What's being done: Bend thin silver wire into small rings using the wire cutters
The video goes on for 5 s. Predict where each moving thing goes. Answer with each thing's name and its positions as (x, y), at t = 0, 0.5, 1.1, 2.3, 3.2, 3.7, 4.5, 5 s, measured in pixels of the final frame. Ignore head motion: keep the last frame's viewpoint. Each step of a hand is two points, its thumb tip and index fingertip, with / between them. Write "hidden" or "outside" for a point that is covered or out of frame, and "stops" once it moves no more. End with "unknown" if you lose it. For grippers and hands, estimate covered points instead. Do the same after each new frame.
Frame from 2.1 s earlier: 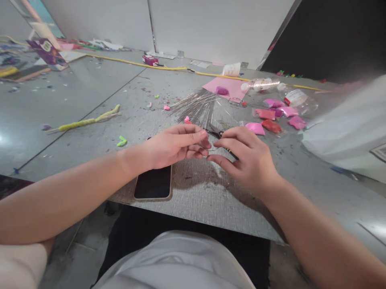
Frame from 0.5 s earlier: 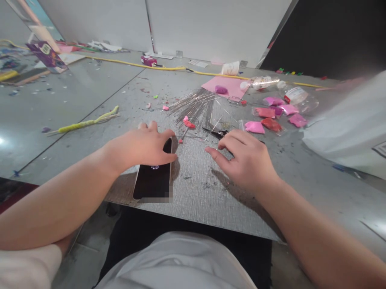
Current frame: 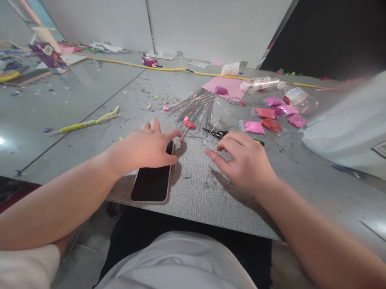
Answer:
thin silver wire loop: (203, 146) (203, 146) (208, 151) (202, 138) (198, 142) (198, 138) (195, 133) (198, 131)
left hand: (175, 157)/(179, 134) (186, 147)/(188, 130) (206, 152)/(202, 156) (200, 140)/(199, 143) (194, 143)/(194, 146) (189, 138)/(191, 141) (191, 130)/(192, 134) (191, 128)/(194, 130)
right hand: (208, 151)/(219, 157) (203, 156)/(214, 158) (210, 150)/(217, 145) (201, 141)/(199, 132) (201, 139)/(192, 134) (195, 139)/(196, 133) (199, 136)/(201, 127) (198, 133)/(204, 131)

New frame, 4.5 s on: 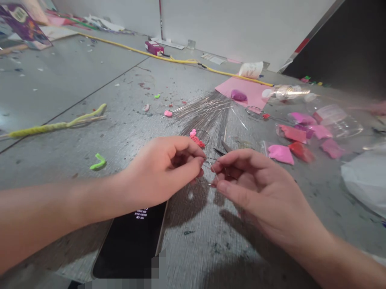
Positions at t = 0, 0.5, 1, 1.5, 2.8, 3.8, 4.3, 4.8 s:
thin silver wire loop: (209, 170) (215, 170) (222, 181) (225, 188) (222, 211) (213, 267) (237, 165) (238, 184)
left hand: (204, 164)/(204, 169) (205, 164)/(208, 166) (209, 170)/(216, 172) (211, 175)/(219, 177) (217, 190)/(213, 197) (225, 275)/(204, 253) (231, 174)/(227, 173) (239, 184)/(218, 208)
right hand: (217, 182)/(222, 166) (216, 175)/(223, 168) (230, 183)/(219, 177) (220, 189)/(221, 179) (236, 197)/(227, 208) (229, 233)/(246, 265) (231, 173)/(228, 177) (224, 210)/(230, 213)

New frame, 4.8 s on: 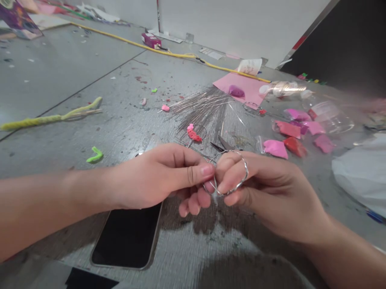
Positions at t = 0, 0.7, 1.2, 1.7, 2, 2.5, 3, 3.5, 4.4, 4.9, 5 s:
thin silver wire loop: (231, 172) (226, 161) (227, 159) (223, 162) (221, 166) (212, 165) (216, 168) (215, 168) (215, 159) (211, 165) (211, 165)
left hand: (232, 172)/(212, 195) (225, 157)/(213, 182) (223, 173)/(210, 179) (212, 155)/(205, 174) (209, 161)/(201, 180) (214, 157)/(203, 174) (214, 154)/(205, 173) (218, 159)/(206, 174) (206, 158)/(201, 168) (211, 163)/(204, 171) (211, 160)/(203, 170)
right hand: (217, 197)/(223, 199) (218, 175)/(221, 156) (216, 161)/(213, 168) (214, 163)/(208, 173) (211, 174)/(208, 184) (217, 157)/(212, 162) (211, 182)/(216, 166) (212, 187)/(222, 167) (216, 168)/(209, 162) (217, 170)/(207, 173) (216, 172)/(207, 173)

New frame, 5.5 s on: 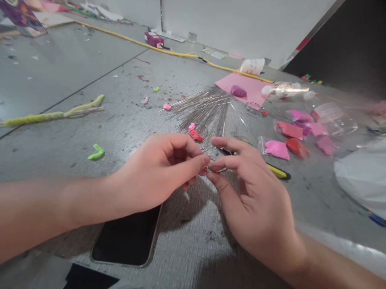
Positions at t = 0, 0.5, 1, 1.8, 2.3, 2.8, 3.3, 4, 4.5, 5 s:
thin silver wire loop: (212, 167) (212, 165) (215, 155) (227, 164) (209, 158) (215, 162) (218, 181) (215, 166) (213, 168) (212, 170)
left hand: (214, 161)/(202, 172) (214, 158)/(202, 170) (208, 164)/(203, 173) (213, 160)/(203, 173) (206, 152)/(193, 163) (208, 166)/(203, 177) (217, 179)/(206, 198) (202, 173)/(205, 181) (207, 161)/(205, 169) (208, 164)/(206, 174)
right hand: (218, 171)/(210, 171) (225, 176)/(208, 183) (211, 178)/(208, 170) (218, 178)/(206, 177) (216, 165)/(212, 165) (219, 168)/(220, 168) (226, 177)/(218, 180) (214, 165)/(215, 179) (220, 159)/(214, 163) (221, 167)/(218, 164)

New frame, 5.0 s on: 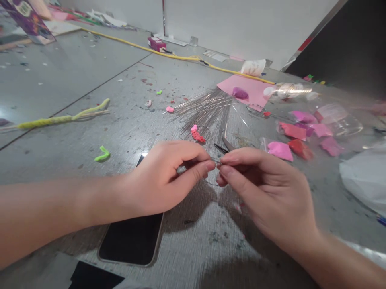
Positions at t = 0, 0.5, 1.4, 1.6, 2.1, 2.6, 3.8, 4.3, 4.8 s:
left hand: (211, 166)/(209, 175) (212, 165)/(208, 173) (211, 164)/(206, 180) (213, 166)/(209, 181) (211, 174)/(210, 182) (211, 176)/(212, 188) (212, 170)/(215, 178) (209, 171)/(213, 178) (208, 175)/(210, 181)
right hand: (223, 168)/(221, 165) (224, 172)/(218, 167) (220, 175)/(219, 177) (222, 174)/(221, 181) (216, 175)/(211, 179) (223, 172)/(216, 174) (215, 180)/(219, 171) (227, 168)/(222, 173) (225, 172)/(226, 174)

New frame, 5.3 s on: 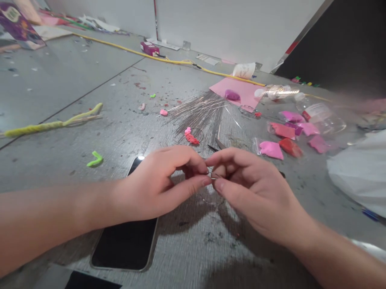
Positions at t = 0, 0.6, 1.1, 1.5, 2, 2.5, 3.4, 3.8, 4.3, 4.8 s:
thin silver wire loop: (212, 178) (207, 175) (210, 180) (206, 177) (201, 178) (202, 189) (196, 168) (200, 171) (199, 176) (193, 158)
left hand: (205, 179)/(203, 180) (208, 184)/(203, 184) (203, 180)/(205, 183) (210, 170)/(203, 172) (217, 172)/(199, 163) (224, 183)/(203, 173) (208, 171)/(199, 171) (211, 164)/(204, 165) (210, 181)/(201, 181) (206, 162)/(207, 162)
right hand: (213, 180)/(206, 167) (219, 171)/(215, 177) (220, 179)/(216, 184) (204, 183)/(210, 171) (207, 190)/(212, 178) (208, 200)/(221, 192) (211, 178)/(214, 181) (208, 174)/(205, 173) (207, 198)/(208, 196) (237, 173)/(244, 151)

